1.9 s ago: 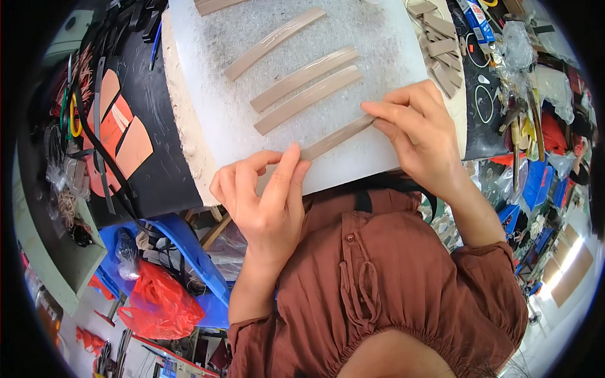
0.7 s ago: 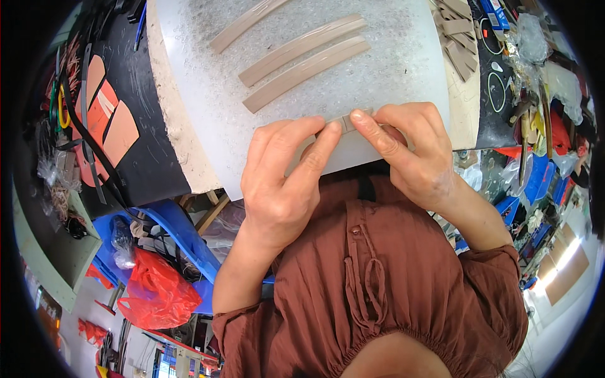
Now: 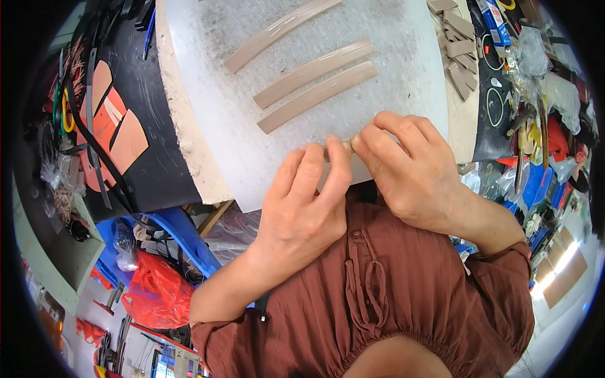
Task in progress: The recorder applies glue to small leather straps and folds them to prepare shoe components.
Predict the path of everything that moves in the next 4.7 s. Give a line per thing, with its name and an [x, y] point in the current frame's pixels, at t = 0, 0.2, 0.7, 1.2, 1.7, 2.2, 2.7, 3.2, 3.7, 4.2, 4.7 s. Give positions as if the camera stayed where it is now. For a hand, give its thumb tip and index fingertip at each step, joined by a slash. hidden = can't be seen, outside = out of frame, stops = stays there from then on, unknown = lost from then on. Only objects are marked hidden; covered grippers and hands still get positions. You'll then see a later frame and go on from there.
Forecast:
beige leather strap: [317, 94] [317, 94] [320, 99] [344, 113] [343, 115] [341, 115] stops
beige leather strap: [312, 71] [312, 71] [312, 71] [312, 71] [312, 71] [312, 71] [312, 71] [316, 61] [319, 67] [324, 69] [328, 73]
left hand: [326, 179]/[336, 147] [324, 176]/[341, 145] [274, 127]/[267, 112] [316, 126]/[321, 114] [312, 147]/[333, 114] [312, 146]/[329, 112] [321, 161]/[323, 126] [273, 106]/[271, 80] [275, 104]/[273, 91] [304, 84]/[306, 72] [298, 97]/[313, 72]
right hand: [370, 168]/[364, 142] [375, 162]/[364, 138] [373, 84]/[365, 67] [376, 109]/[371, 95] [382, 136]/[351, 108] [377, 142]/[349, 108] [365, 144]/[356, 117] [385, 53]/[359, 29] [372, 56]/[360, 42] [359, 72]/[339, 57] [372, 94]/[339, 65]

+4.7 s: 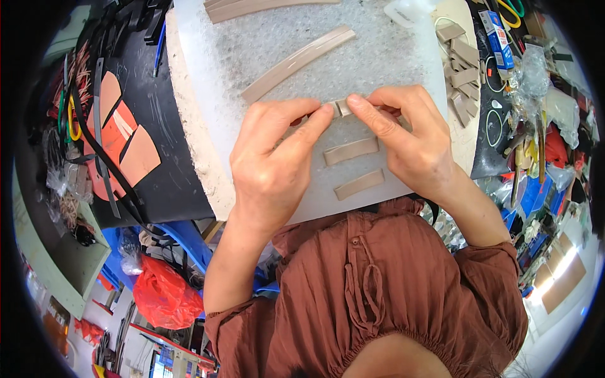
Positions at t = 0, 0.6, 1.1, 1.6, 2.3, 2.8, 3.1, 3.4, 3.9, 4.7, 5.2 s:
beige leather strap: [340, 108] [339, 108] [338, 110] [336, 122] [336, 122] [336, 122] [336, 122] [336, 122] [336, 122] hidden hidden
beige leather strap: [297, 61] [297, 61] [297, 61] [295, 63] [320, 81] [321, 85] [321, 85] [321, 84] [320, 88] hidden hidden
left hand: [311, 129]/[326, 108] [303, 148]/[327, 110] [314, 149]/[332, 110] [252, 99]/[246, 73] [296, 97]/[295, 88] [290, 113]/[305, 87] [295, 107]/[310, 85] [299, 120]/[305, 90] [298, 127]/[310, 91] [275, 42]/outside [371, 191]/[333, 128]
right hand: [379, 125]/[351, 101] [366, 131]/[356, 103] [366, 136]/[349, 102] [361, 57]/[337, 30] [356, 84]/[343, 64] [363, 106]/[331, 74] [360, 110]/[330, 76] [358, 110]/[338, 78] [358, 116]/[331, 84] [408, 115]/[398, 93] unknown

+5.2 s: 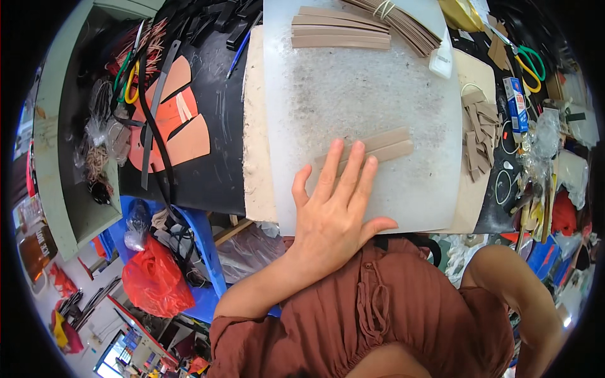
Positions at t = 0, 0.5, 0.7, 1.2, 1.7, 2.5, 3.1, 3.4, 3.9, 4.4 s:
beige leather strap: [378, 155] [377, 159] [377, 159] [377, 159] [371, 173] [368, 175] [368, 175] [362, 178] [362, 178] [366, 175]
beige leather strap: [372, 143] [358, 154] stops
small white glue bottle: [441, 60] [441, 60] [441, 60] [467, 76] [446, 168] [403, 178] [392, 181] [400, 164] [385, 162] [459, 104]
left hand: [388, 223]/[368, 163] [376, 119]/[382, 82] [386, 11]/[398, 0] [362, 162]/[369, 122] [361, 247]/[349, 194] [360, 238]/[348, 196] [360, 240]/[349, 198] [355, 244]/[343, 200] [356, 220]/[338, 174] [331, 201]/[324, 180]

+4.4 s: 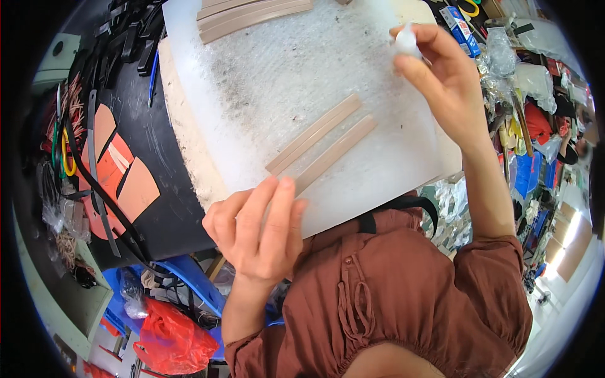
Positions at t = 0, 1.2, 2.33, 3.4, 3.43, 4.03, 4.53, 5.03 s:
beige leather strap: [331, 155] [350, 175] [352, 171] [350, 175] stops
beige leather strap: [313, 133] [313, 133] [313, 133] [312, 135] [313, 136] [338, 140] [335, 142] [332, 142]
small white glue bottle: [407, 43] [385, 33] stops
left hand: [303, 198]/[285, 178] [325, 191]/[324, 185] [325, 201]/[337, 173] [275, 165]/[272, 150] [276, 165]/[273, 151] [307, 167]/[322, 144] [308, 171]/[325, 144] [308, 181]/[319, 144]
right hand: [396, 61]/[392, 36] [379, 165]/[373, 152] [380, 186]/[362, 163] [357, 112]/[342, 97] [357, 113]/[343, 100] [370, 149]/[354, 129] [369, 153]/[341, 137] [368, 163]/[343, 136]

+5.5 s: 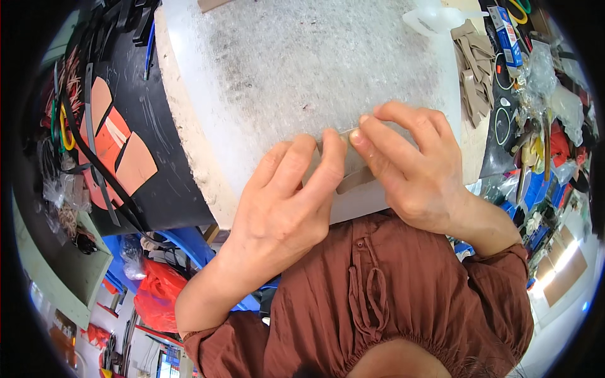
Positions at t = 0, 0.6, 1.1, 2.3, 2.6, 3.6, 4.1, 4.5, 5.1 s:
small white glue bottle: [433, 20] [433, 20] [433, 20] [433, 20] [433, 20] [433, 20] [433, 20] outside outside
thin stack of beige leather straps: [214, 4] [214, 4] [214, 4] [214, 4] [214, 4] outside outside stops
thick bundle of beige leather straps: hidden outside outside [223, 164] [59, 191] [288, 14] outside outside [281, 7]
pale rubber band: hidden outside outside [509, 55] [530, 97] hidden hidden hidden hidden
left hand: [311, 179]/[335, 143] [230, 114]/[255, 86] outside [181, 109]/[213, 126] [42, 129]/[61, 121] [281, 38]/outside [303, 27]/outside [312, 78]/outside outside
right hand: [380, 169]/[358, 132] [338, 184]/[320, 163] [453, 87]/[460, 69] [335, 209]/[332, 200] [517, 96]/[527, 95] outside outside outside unknown

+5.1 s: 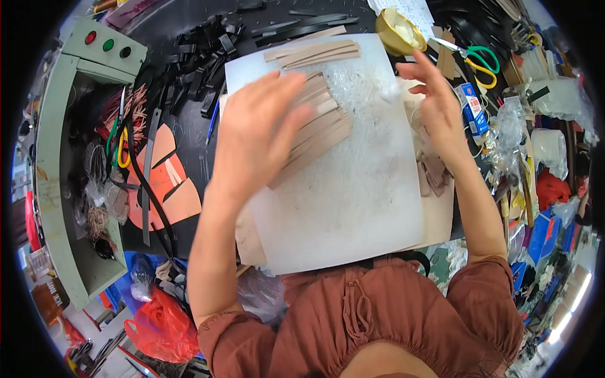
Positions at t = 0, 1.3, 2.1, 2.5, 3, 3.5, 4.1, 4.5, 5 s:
thin stack of beige leather straps: [315, 52] outside outside [418, 45] [417, 54] hidden hidden hidden hidden
yellow bowl: [401, 33] [401, 33] outside outside hidden hidden hidden hidden hidden
beige leather strap: hidden hidden hidden hidden hidden [343, 206] [351, 236] [339, 242] [339, 242]
beige leather strap: hidden hidden hidden hidden hidden [340, 189] [338, 200] [319, 210] [344, 207]
beige leather strap: hidden hidden hidden hidden hidden [322, 186] [319, 190] [325, 186] [341, 196]
beige leather strap: hidden hidden hidden hidden hidden [317, 178] [321, 179] [320, 154] [333, 179]
left hand: [309, 118]/[297, 80] outside [334, 11]/[319, 21] [408, 52]/[395, 43] [356, 42]/[356, 21] [336, 237]/[319, 199] [295, 195]/[298, 187] [285, 178]/[294, 166] [322, 227]/[308, 187]
right hand: [409, 99]/[413, 52] outside [373, 11]/[369, 7] [458, 24]/[448, 3] [447, 312]/[442, 287] [375, 201]/[362, 189] [383, 239]/[368, 227] [337, 222]/[329, 198] [352, 255]/[345, 228]

